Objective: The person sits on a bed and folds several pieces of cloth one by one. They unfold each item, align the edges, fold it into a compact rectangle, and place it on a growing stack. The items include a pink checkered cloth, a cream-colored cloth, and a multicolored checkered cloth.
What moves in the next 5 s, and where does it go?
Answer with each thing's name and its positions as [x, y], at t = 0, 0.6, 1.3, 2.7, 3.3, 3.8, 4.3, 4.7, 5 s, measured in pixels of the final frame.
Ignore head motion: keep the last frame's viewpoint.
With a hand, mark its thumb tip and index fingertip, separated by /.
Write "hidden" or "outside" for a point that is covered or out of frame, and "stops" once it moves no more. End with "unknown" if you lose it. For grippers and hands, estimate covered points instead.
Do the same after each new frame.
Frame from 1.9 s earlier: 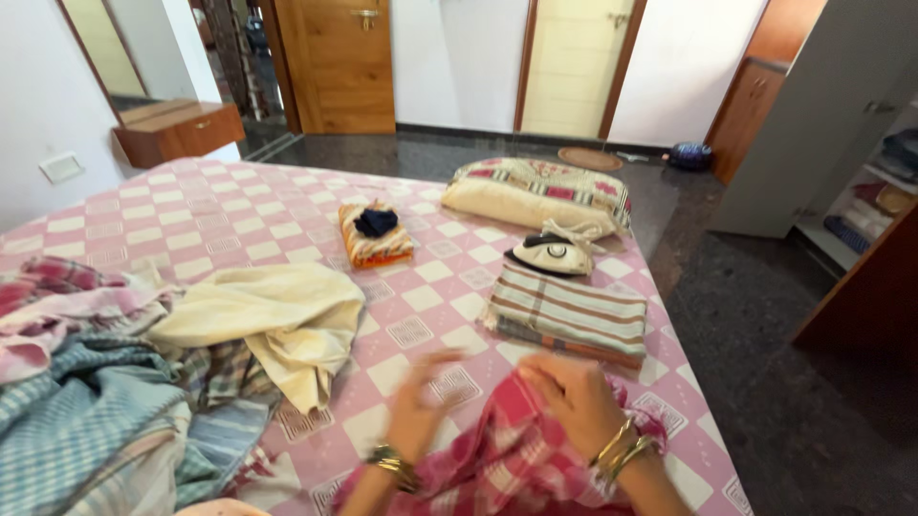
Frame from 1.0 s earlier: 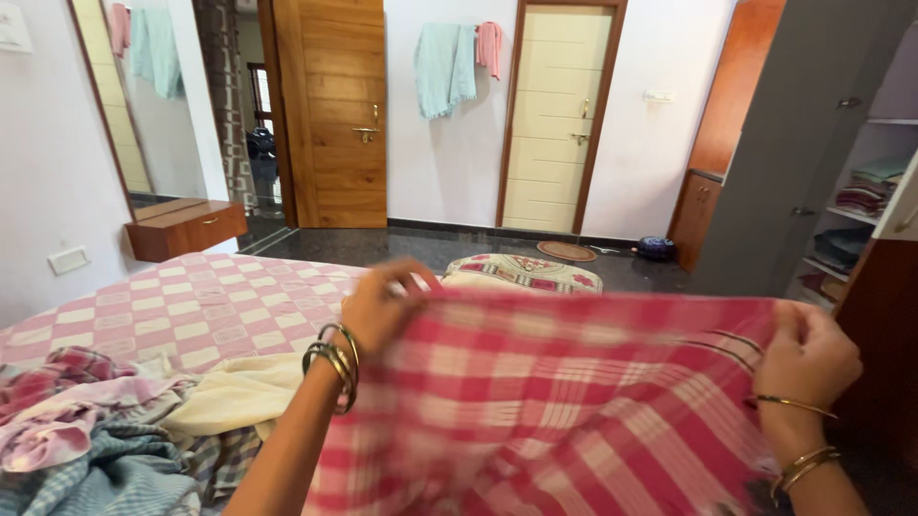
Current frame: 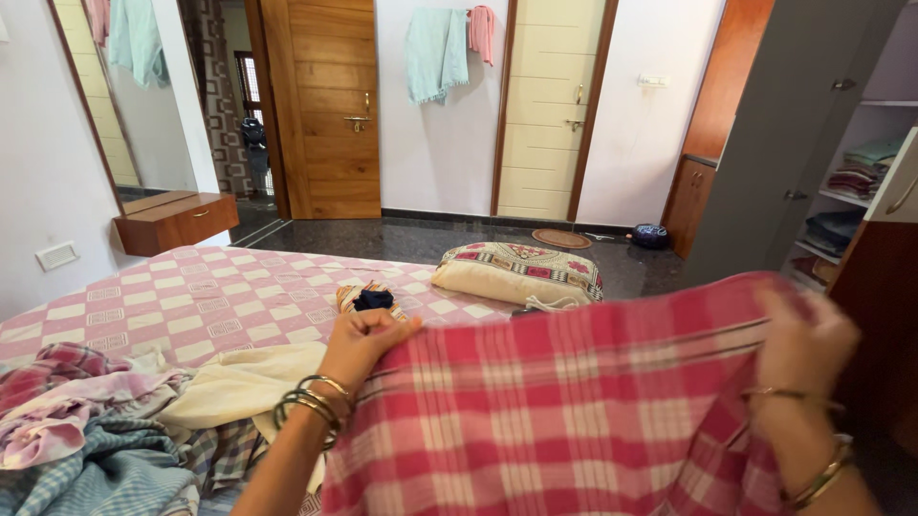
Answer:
pink checkered cloth: [552, 416] [558, 417] [493, 413] [517, 489] [515, 495] [509, 495] [524, 508] outside [416, 460]
left hand: [414, 324]/[402, 343] [498, 352]/[481, 343] [353, 304]/[352, 296] outside outside outside outside outside [240, 403]/[237, 396]
right hand: [764, 286]/[761, 288] [678, 300]/[696, 295] [649, 311]/[658, 306] outside/[505, 503] outside/[481, 506] outside [482, 502]/[481, 500] [545, 480]/[548, 473] [579, 378]/[596, 380]

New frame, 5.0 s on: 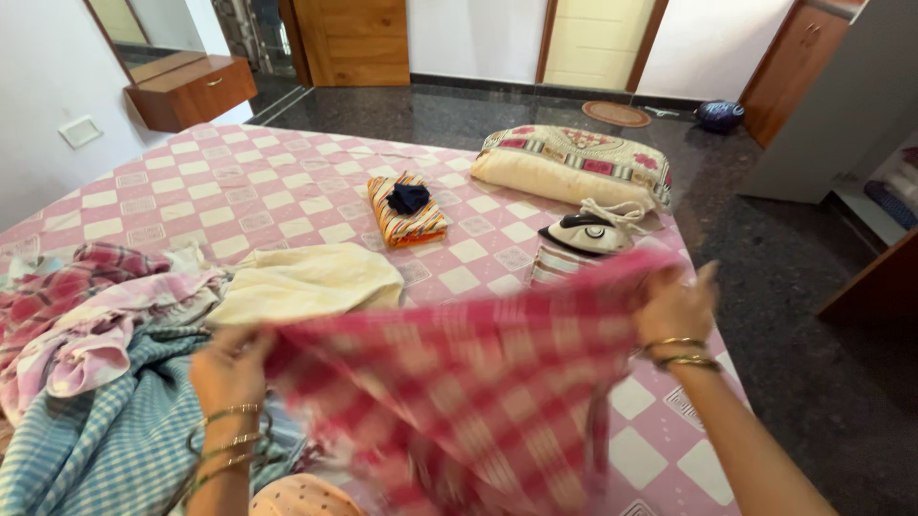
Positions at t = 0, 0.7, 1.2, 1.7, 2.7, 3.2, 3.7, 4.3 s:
pink checkered cloth: [466, 394] [540, 328] [592, 256] [537, 261] [569, 352] [517, 436] [482, 450] [451, 431]
left hand: [270, 336]/[265, 326] [305, 197]/[297, 187] [312, 111]/[315, 102] [275, 107]/[271, 96] [277, 208]/[284, 200] [489, 391]/[483, 391] [513, 455]/[505, 439] [387, 439]/[389, 411]
right hand: [650, 306]/[669, 309] [796, 288]/[798, 258] [856, 214]/[856, 191] [891, 186]/outside outside/[912, 262] [555, 412]/[570, 403] [521, 471]/[533, 440] [521, 360]/[496, 347]

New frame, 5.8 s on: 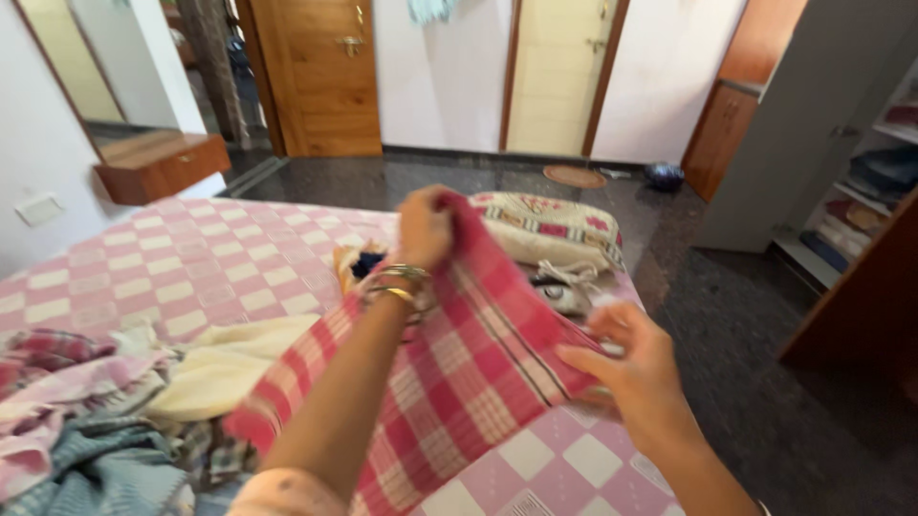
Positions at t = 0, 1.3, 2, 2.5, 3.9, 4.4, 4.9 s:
pink checkered cloth: [445, 365] [505, 496] [503, 493] [504, 494] [523, 347] [523, 499] [512, 492]
left hand: [444, 207]/[451, 196] outside outside outside [370, 317]/[372, 322] outside outside/[473, 478]
right hand: [572, 360]/[592, 340] [616, 514]/[653, 505] [618, 513]/[655, 503] [620, 515]/[658, 508] [663, 320]/[658, 324] outside [557, 492]/[562, 458]

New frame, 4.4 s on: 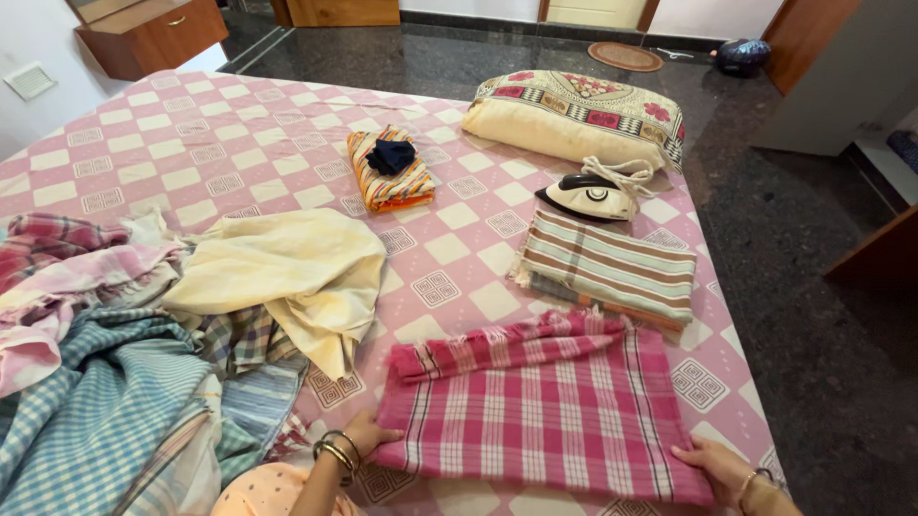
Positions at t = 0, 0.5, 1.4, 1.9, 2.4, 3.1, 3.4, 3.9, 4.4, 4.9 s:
pink checkered cloth: [538, 409] [526, 401] [513, 386] [505, 398] [480, 393] [508, 388] [520, 397] [524, 397] [526, 396] [525, 418]
left hand: [400, 431]/[395, 418] [502, 436]/[488, 387] [522, 455]/[519, 405] [572, 507]/[582, 474] [425, 426]/[396, 403] [496, 398]/[471, 348] [563, 466]/[558, 416] [576, 505]/[575, 466] [527, 452]/[526, 439] [385, 421]/[425, 383]
right hand: [669, 442]/[663, 440] [572, 403]/[580, 372] [592, 402]/[623, 368] [601, 389]/[612, 358] [501, 407]/[513, 361] [506, 409]/[514, 377] [558, 394]/[559, 384] [540, 377]/[552, 341] [535, 450]/[546, 416] [596, 421]/[548, 379]

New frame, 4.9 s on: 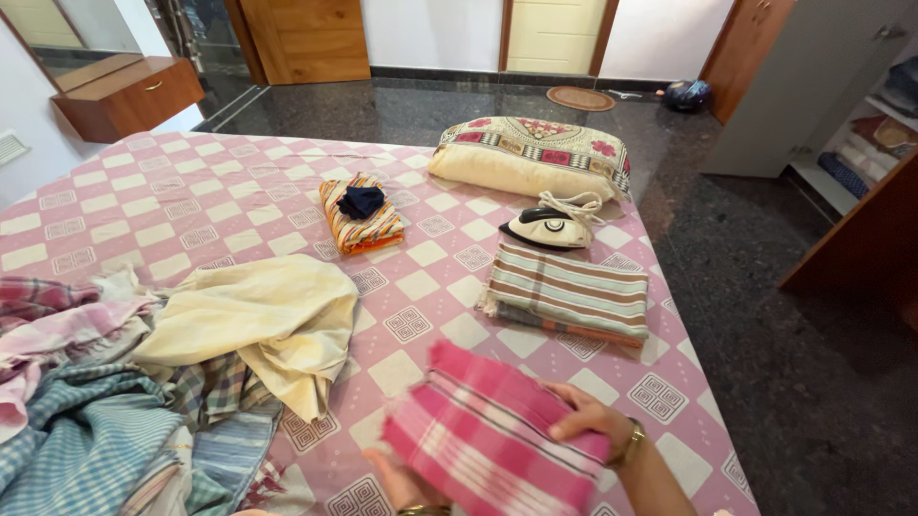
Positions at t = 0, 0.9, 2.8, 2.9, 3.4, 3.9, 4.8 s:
pink checkered cloth: [495, 434] [517, 429] [554, 272] stops
cream-colored cloth: [258, 322] [258, 322] [258, 322] [258, 322] [283, 314] [287, 336] [585, 265]
left hand: [362, 449]/[402, 410] [504, 453]/[508, 371] [510, 374]/[495, 338] [489, 395]/[483, 364] [318, 359]/[317, 353] [407, 328]/[412, 318] [374, 162]/[370, 121]
right hand: [556, 429]/[513, 395] [557, 424]/[550, 408] [534, 356]/[546, 328] [512, 370]/[521, 340] [465, 388]/[468, 371] [408, 343]/[412, 316] [800, 167]/[775, 149]

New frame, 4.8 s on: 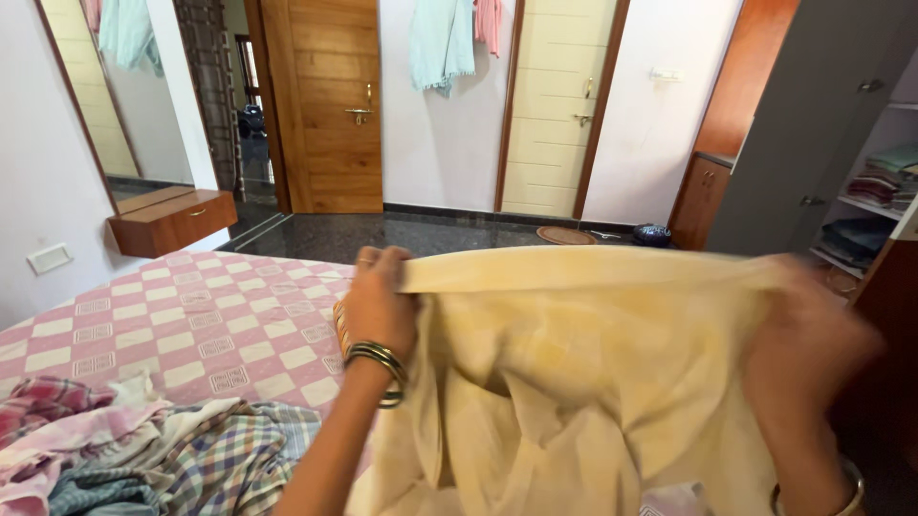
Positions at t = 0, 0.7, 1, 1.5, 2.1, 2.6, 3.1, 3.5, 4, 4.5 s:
cream-colored cloth: [574, 380] [624, 406] [583, 438] [563, 457] [555, 465] [553, 474] [571, 480] [573, 483] [579, 470] [516, 497]
left hand: [406, 289]/[408, 260] [451, 283]/[453, 297] [508, 286]/[522, 310] [457, 340]/[442, 288] [372, 311]/[384, 312] [471, 357]/[454, 327] [556, 387]/[557, 392] [539, 434]/[525, 441] [457, 390]/[456, 400] [554, 408]/[542, 399]
right hand: [726, 309]/[706, 294] [820, 305]/[817, 291] [663, 299]/[649, 315] [642, 385]/[632, 346] [723, 451]/[736, 456] [645, 395]/[634, 400] [646, 411]/[633, 411] [654, 363]/[638, 368] [774, 353]/[761, 352] [539, 433]/[539, 428]

